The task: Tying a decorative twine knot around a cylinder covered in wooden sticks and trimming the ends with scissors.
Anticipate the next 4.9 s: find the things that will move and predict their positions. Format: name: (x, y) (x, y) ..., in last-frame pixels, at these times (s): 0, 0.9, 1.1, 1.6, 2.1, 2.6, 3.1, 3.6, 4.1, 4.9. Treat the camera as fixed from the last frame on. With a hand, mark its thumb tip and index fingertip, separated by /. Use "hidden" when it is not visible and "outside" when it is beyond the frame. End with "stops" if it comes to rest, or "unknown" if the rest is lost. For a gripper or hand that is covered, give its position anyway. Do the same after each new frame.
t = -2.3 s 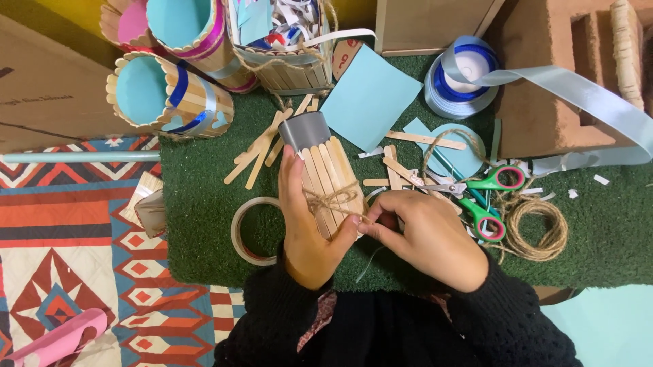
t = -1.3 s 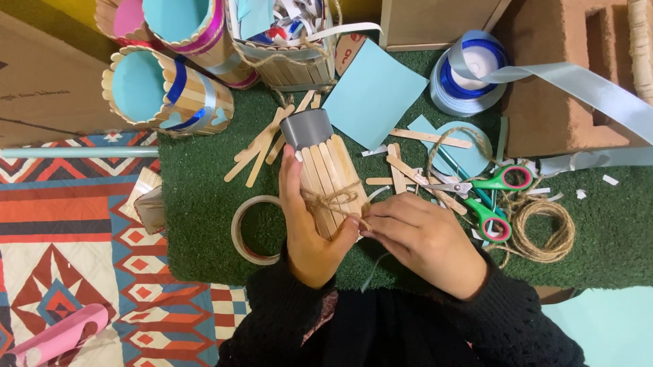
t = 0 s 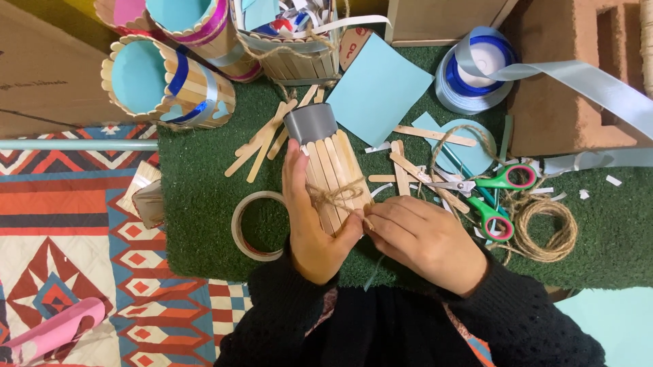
right hand: (369, 234)/(370, 220) (365, 224)/(367, 215) (370, 222)/(372, 213) (388, 239)/(376, 239) (398, 234)/(396, 240) (384, 226)/(397, 232) (383, 227)/(394, 238) (381, 222)/(393, 230) (375, 226)/(382, 231) (373, 226)/(380, 231)

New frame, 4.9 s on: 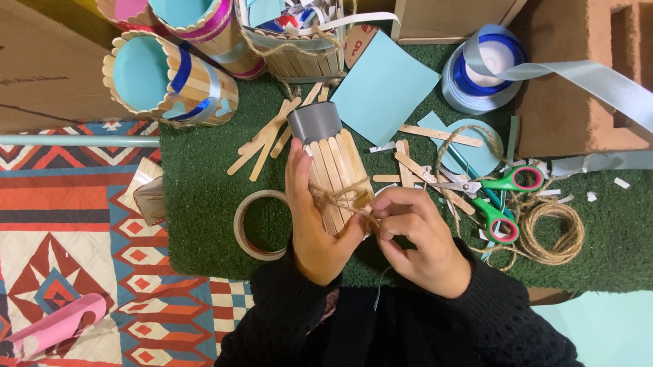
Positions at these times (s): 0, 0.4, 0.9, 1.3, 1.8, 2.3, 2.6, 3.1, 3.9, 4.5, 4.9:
right hand: (378, 227)/(384, 232) (378, 226)/(381, 232) (378, 225)/(382, 231) (379, 223)/(384, 233) (380, 227)/(388, 236) (381, 218)/(392, 223) (374, 219)/(393, 217) (373, 219)/(391, 215) (380, 227)/(383, 231) stops

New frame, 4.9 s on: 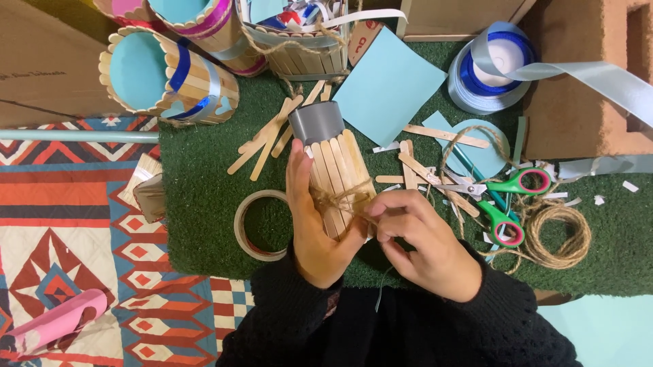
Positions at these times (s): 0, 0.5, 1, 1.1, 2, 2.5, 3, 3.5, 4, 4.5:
right hand: (380, 229)/(383, 233) (381, 230)/(383, 234) (379, 229)/(381, 236) (380, 229)/(382, 235) (402, 243)/(409, 251) (378, 237)/(386, 223) (384, 219)/(386, 220) (377, 234)/(377, 232) (385, 240)/(382, 233) (403, 235)/(373, 231)

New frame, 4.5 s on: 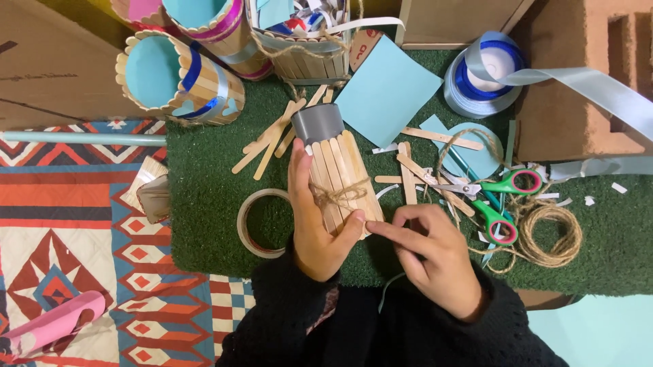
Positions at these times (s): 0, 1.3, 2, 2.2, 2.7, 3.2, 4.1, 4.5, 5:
stick-covered gray cylinder with twine bow: (334, 170) (327, 187) (327, 187) (327, 187) (327, 187) (344, 177) stops
small piece of white tape: hidden (359, 274) (360, 276) (359, 273) (395, 226) (391, 235) hidden hidden hidden
left hand: (358, 208)/(307, 156) (345, 300)/(356, 271) (355, 280)/(355, 271) (352, 274)/(350, 268) (308, 237)/(306, 216) (360, 238)/(361, 221) (362, 236)/(359, 203) (362, 237)/(355, 203) (371, 237)/(366, 205)
right hand: (401, 230)/(372, 224) (363, 272)/(362, 266) (369, 274)/(368, 274) (368, 275)/(369, 270) (400, 247)/(401, 231) (399, 236)/(396, 235) (375, 222)/(388, 223) (379, 218)/(387, 217) (397, 215)/(407, 216)

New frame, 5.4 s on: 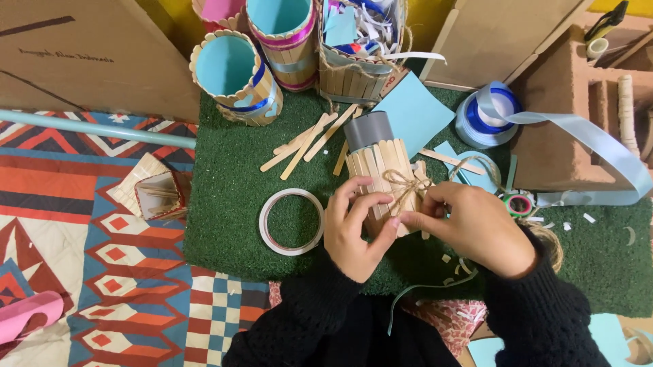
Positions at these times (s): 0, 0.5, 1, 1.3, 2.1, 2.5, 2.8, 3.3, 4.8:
stick-covered gray cylinder with twine bow: (382, 173) (383, 171) (385, 171) (384, 169) (390, 185) (385, 185) (387, 181) stops
small piece of white tape: hidden hidden (399, 215) (405, 213) (407, 234) (406, 234) (411, 235) hidden hidden
left hand: (397, 218)/(389, 200) (393, 217)/(380, 198) (397, 217)/(366, 171) (403, 224)/(362, 165) (392, 219)/(359, 152) (398, 229)/(360, 166) (405, 227)/(343, 157) stops
right hand: (403, 216)/(428, 227) (405, 219)/(427, 216) (408, 217)/(419, 210) (414, 217)/(420, 204) (407, 248)/(432, 201) (428, 240)/(461, 211) (420, 247)/(430, 255) (415, 247)/(417, 246) (418, 249)/(423, 257)

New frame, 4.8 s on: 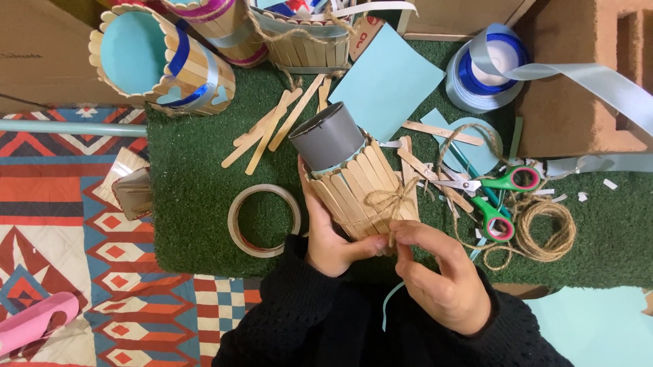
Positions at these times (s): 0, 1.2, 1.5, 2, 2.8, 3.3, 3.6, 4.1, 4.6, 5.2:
stick-covered gray cylinder with twine bow: (355, 177) (356, 176) (353, 175) (357, 178) (380, 208) (372, 200) stops
left hand: (384, 238)/(304, 155) (388, 234)/(304, 155) (379, 231)/(302, 151) (381, 231)/(305, 150) (397, 296)/(349, 229) (366, 272)/(344, 223) (368, 268)/(342, 225) (369, 269)/(344, 224) stops
right hand: (402, 253)/(406, 266) (409, 246)/(404, 260) (408, 233)/(422, 234) (397, 243)/(411, 234) (385, 247)/(376, 235) (419, 267)/(418, 268) (387, 275)/(385, 278) (389, 279)/(382, 279) (386, 275)/(384, 282) (393, 274)/(383, 279)

